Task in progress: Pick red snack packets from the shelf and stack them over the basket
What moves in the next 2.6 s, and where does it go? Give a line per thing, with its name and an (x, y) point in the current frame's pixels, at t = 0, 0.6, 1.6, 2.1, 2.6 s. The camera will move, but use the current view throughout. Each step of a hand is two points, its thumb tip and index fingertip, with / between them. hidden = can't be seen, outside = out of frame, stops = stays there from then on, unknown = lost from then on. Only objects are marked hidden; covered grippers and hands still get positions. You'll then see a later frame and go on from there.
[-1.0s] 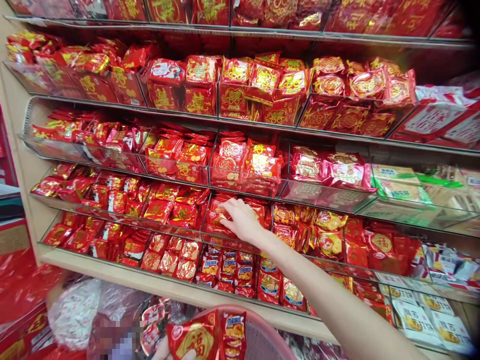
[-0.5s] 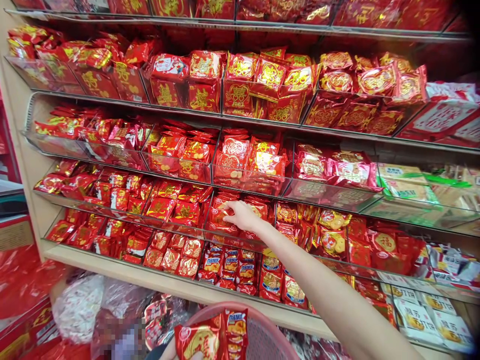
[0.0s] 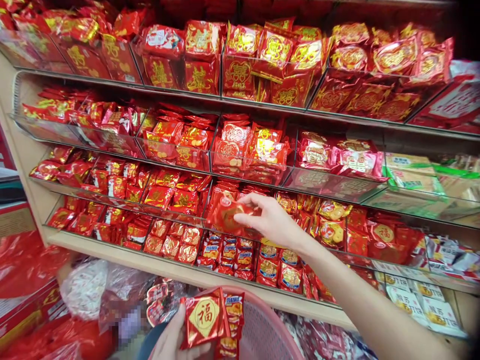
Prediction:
stack of red snack packets: hidden (214, 330) hidden hidden (228, 340)
red packet with gold emblem: (229, 214) (221, 324) hidden hidden hidden
red packet with gold emblem: hidden (252, 206) (249, 205) (249, 209) (247, 287)
right hand: (235, 218)/(235, 211) (219, 334)/(218, 310) (254, 206)/(250, 195) (255, 206)/(248, 196) (254, 293)/(247, 275)

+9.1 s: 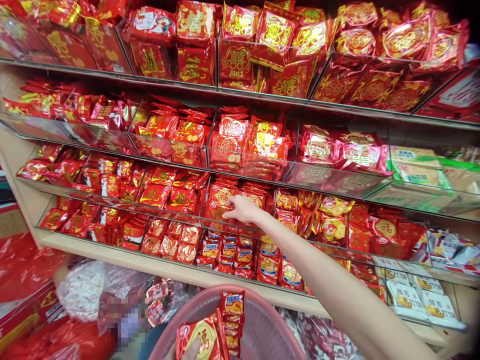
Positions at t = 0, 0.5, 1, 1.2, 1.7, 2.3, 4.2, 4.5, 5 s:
stack of red snack packets: hidden hidden hidden (204, 352) outside outside outside outside outside
red packet with gold emblem: (222, 199) (222, 199) (228, 191) (235, 196) (235, 355) outside hidden hidden hidden
right hand: (223, 217)/(228, 210) (224, 213)/(228, 206) (232, 197)/(232, 190) (244, 200)/(242, 190) (244, 342)/(236, 326) outside outside/(221, 357) (219, 356)/outside unknown

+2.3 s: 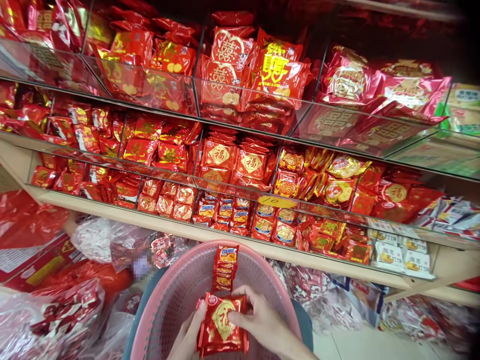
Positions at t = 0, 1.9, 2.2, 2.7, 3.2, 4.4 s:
stack of red snack packets: (223, 325) (203, 311) (199, 308) (192, 300) (195, 303) (197, 298)
left hand: (205, 301)/(220, 297) (200, 298)/(203, 303) (195, 296)/(196, 301) (189, 299)/(193, 300) (191, 305)/(197, 308) (191, 300)/(186, 296)
right hand: (230, 316)/(230, 299) (213, 296)/(214, 292) (212, 292)/(210, 296) unknown

